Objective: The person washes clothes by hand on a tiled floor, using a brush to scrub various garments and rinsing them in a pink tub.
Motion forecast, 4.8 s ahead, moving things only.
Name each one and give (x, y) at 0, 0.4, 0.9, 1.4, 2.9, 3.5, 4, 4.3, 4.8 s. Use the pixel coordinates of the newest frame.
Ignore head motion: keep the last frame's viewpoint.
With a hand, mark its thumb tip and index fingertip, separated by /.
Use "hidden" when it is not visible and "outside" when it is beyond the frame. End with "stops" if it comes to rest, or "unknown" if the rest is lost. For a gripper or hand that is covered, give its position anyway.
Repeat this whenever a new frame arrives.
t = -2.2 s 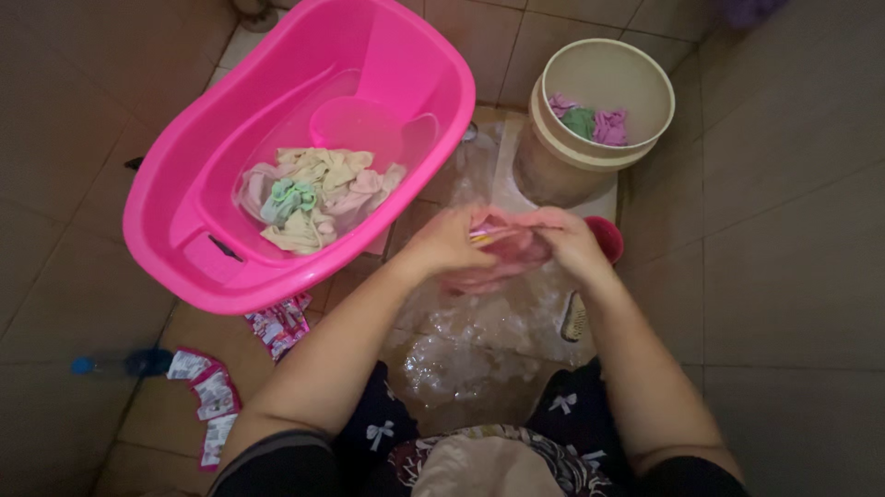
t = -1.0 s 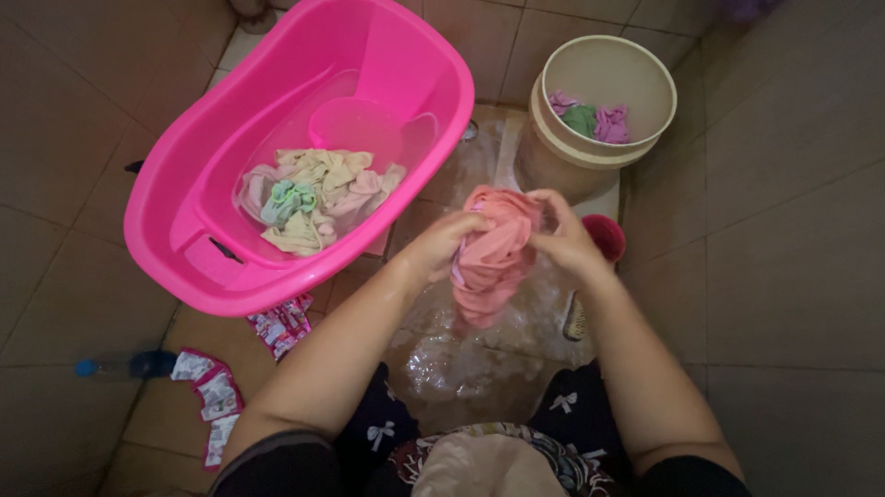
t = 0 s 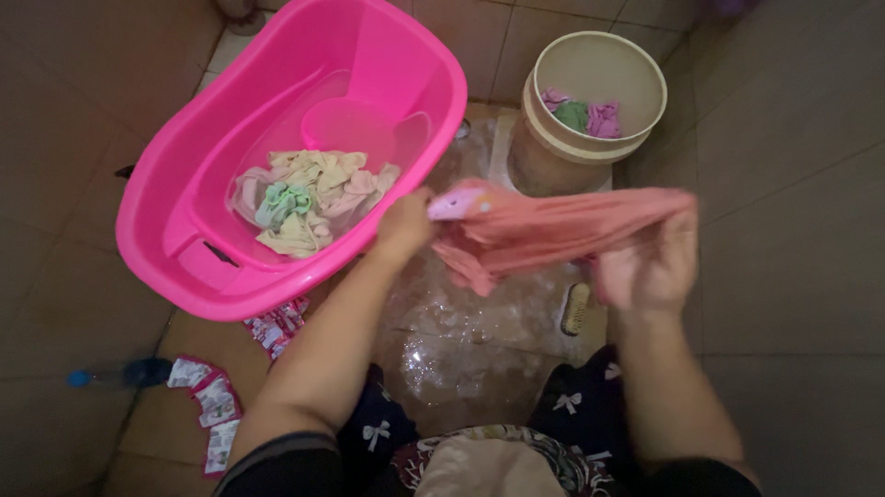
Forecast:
pink mermaid T-shirt: (553, 231) (546, 215) (484, 235) (499, 232) (489, 271) (482, 245) (482, 232) (485, 226) (437, 198)
left hand: (440, 226)/(433, 207) (421, 179)/(433, 188) (497, 246)/(493, 213) (433, 205)/(447, 197) (469, 215)/(469, 200) (462, 205)/(481, 205) (485, 211)/(499, 206) (462, 198)/(467, 192) (433, 188)/(446, 183)
right hand: (681, 217)/(658, 205) (639, 186)/(676, 144) (499, 250)/(502, 198) (547, 197)/(540, 207) (519, 237)/(505, 219) (501, 240)/(497, 203) (499, 228)/(499, 228) (529, 208)/(529, 211) (623, 175)/(613, 181)

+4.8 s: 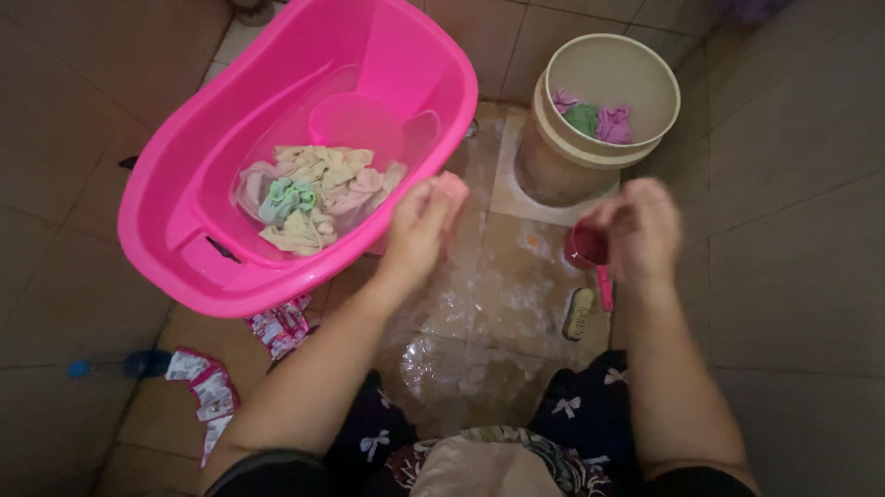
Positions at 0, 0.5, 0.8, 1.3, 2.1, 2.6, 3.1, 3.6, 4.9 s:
pink mermaid T-shirt: (448, 200) (482, 240) (511, 230) (506, 227) (515, 227) (525, 241) (560, 257) (564, 236) (509, 221)
left hand: (444, 190)/(457, 185) (469, 206)/(476, 174) (457, 203)/(462, 179) (406, 176)/(410, 160) (425, 177)/(392, 155) (495, 229)/(489, 203) (536, 338)/(559, 269) (449, 257)/(444, 246) (403, 157)/(402, 153)
right hand: (637, 185)/(627, 190) (517, 235)/(512, 230) (592, 215)/(594, 205) (618, 222)/(620, 220) (646, 193)/(654, 217) (567, 236)/(600, 195) (622, 213)/(624, 199) (723, 207)/(725, 190) (648, 183)/(636, 185)

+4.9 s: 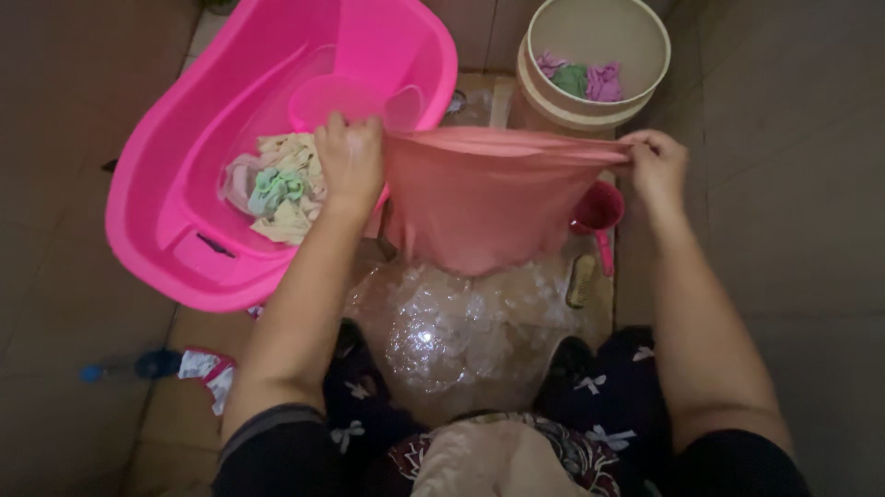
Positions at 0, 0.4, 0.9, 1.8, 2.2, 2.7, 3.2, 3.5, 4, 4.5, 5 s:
pink mermaid T-shirt: (491, 193) (499, 191) (465, 230) (468, 219) stops
scrub brush: (581, 280) (581, 280) (581, 280) (581, 280) (581, 280) (566, 255) (532, 250) (550, 221) (546, 216) (551, 231) (487, 176)
left hand: (375, 136)/(373, 132) (417, 219)/(408, 214) (429, 293)/(417, 282) (466, 265)/(435, 251) (469, 264)/(432, 246) (475, 264)/(429, 241) (475, 272)/(430, 242) (475, 269)/(430, 242) (476, 269)/(429, 244) (475, 268)/(431, 245) (467, 266)/(427, 251)
right hand: (634, 140)/(621, 143) (601, 192)/(599, 192) (546, 276)/(572, 267) (508, 209)/(515, 199) (555, 260)/(573, 262) (545, 261)/(575, 254) (531, 257)/(545, 240) (541, 223)/(561, 208) (539, 230)/(550, 206) (556, 232)/(563, 219) (483, 193)/(483, 176)

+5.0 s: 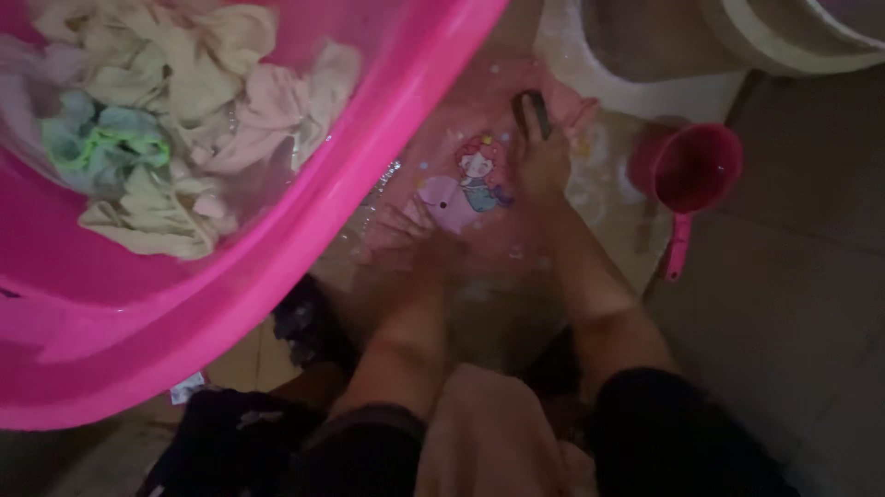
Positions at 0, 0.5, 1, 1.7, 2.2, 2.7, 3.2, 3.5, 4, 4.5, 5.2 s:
pink mermaid T-shirt: (477, 168) (471, 167) (464, 164) (471, 162) (470, 168) (472, 165) (477, 174) (538, 190) (474, 271) (508, 260) (513, 266)
scrub brush: (531, 119) (416, 171) (433, 198) (453, 231) (461, 114) (535, 165) (593, 249) (605, 290) stops
left hand: (466, 233)/(410, 200) (442, 235)/(392, 213) (435, 237)/(394, 221) (432, 235)/(403, 224) (419, 228)/(395, 222) (417, 221)/(400, 216) (443, 225)/(436, 206) (512, 290)/(531, 255) (455, 375)/(504, 387) (491, 351)/(522, 350) (563, 466)/(550, 425)
right hand: (515, 137)/(522, 102) (431, 187)/(416, 168) (439, 126)/(443, 119) (472, 204)/(463, 180) (473, 158)/(460, 145) (520, 180)/(526, 172) (557, 249)/(601, 225) (521, 214)/(550, 193) outside/(464, 485) (527, 417)/(555, 402) (502, 406)/(513, 407)

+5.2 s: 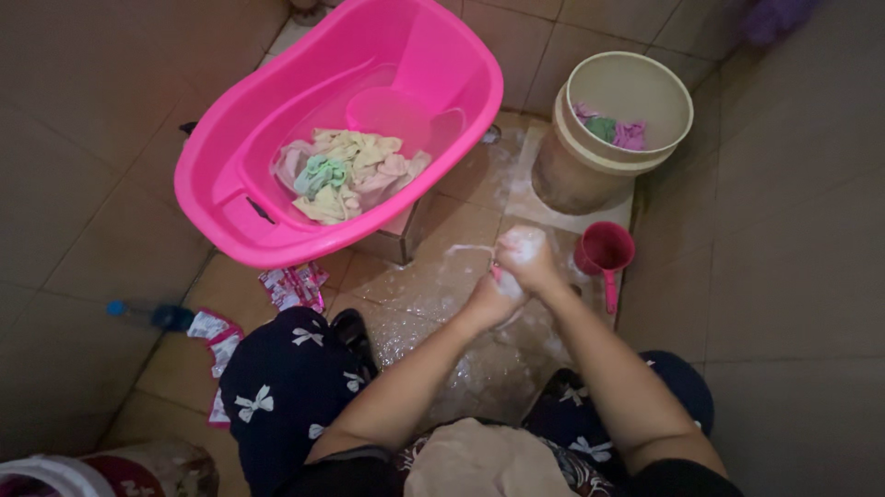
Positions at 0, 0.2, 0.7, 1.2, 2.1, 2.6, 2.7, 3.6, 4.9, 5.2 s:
pink mermaid T-shirt: (506, 269) (505, 270) (503, 269) (603, 116) stops
small mint-green garment: (321, 174) (321, 174) (321, 174) (321, 174) (311, 172) (325, 149) (345, 150) (503, 210) (486, 219) (470, 253)
left hand: (531, 291)/(525, 282) (519, 287)/(510, 278) (514, 273)/(494, 241) (531, 251)/(511, 207) (311, 190)/(314, 157) (328, 140)/(324, 143) (333, 125)/(337, 131) (480, 201)/(470, 167) (489, 217)/(492, 186) (473, 234)/(469, 235)
right hand: (499, 253)/(503, 252) (501, 249)/(504, 252) (515, 249)/(513, 251) (606, 160)/(593, 157) (374, 226)/(369, 214) (360, 182)/(358, 158) (364, 183)/(361, 152) (523, 185)/(516, 175) (498, 227)/(486, 222) (505, 216)/(495, 224)

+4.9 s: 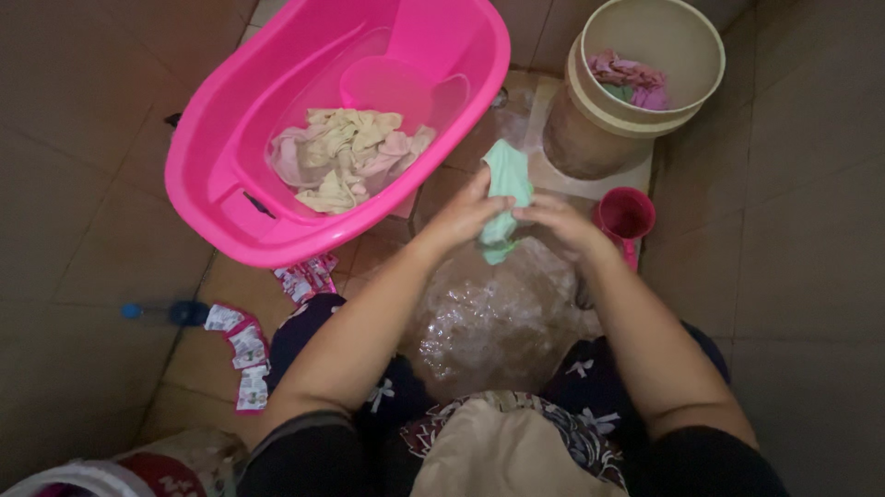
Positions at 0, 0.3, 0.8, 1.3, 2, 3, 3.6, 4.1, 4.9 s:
scrub brush: (584, 294) (584, 294) (584, 294) (587, 253) (506, 191) (508, 166) (531, 153) (498, 189) (570, 254)
small mint-green garment: (503, 197) (488, 231) (512, 198) (494, 200) (498, 182) (495, 180) (498, 178) (504, 176) (521, 179)
left hand: (510, 201)/(512, 164) (490, 216)/(486, 216) (489, 209)/(480, 190) (486, 245)/(474, 224) (500, 243)/(466, 218) (488, 226)/(461, 213) (489, 225)/(462, 212) (490, 228)/(464, 209) (517, 202)/(518, 198)
right hand: (520, 211)/(505, 204) (526, 195)/(514, 203) (529, 225)/(530, 225) (576, 273)/(589, 273) (501, 200)/(510, 224) (506, 185)/(503, 175) (524, 169)/(527, 153) (496, 206)/(485, 201) (547, 213)/(564, 210)

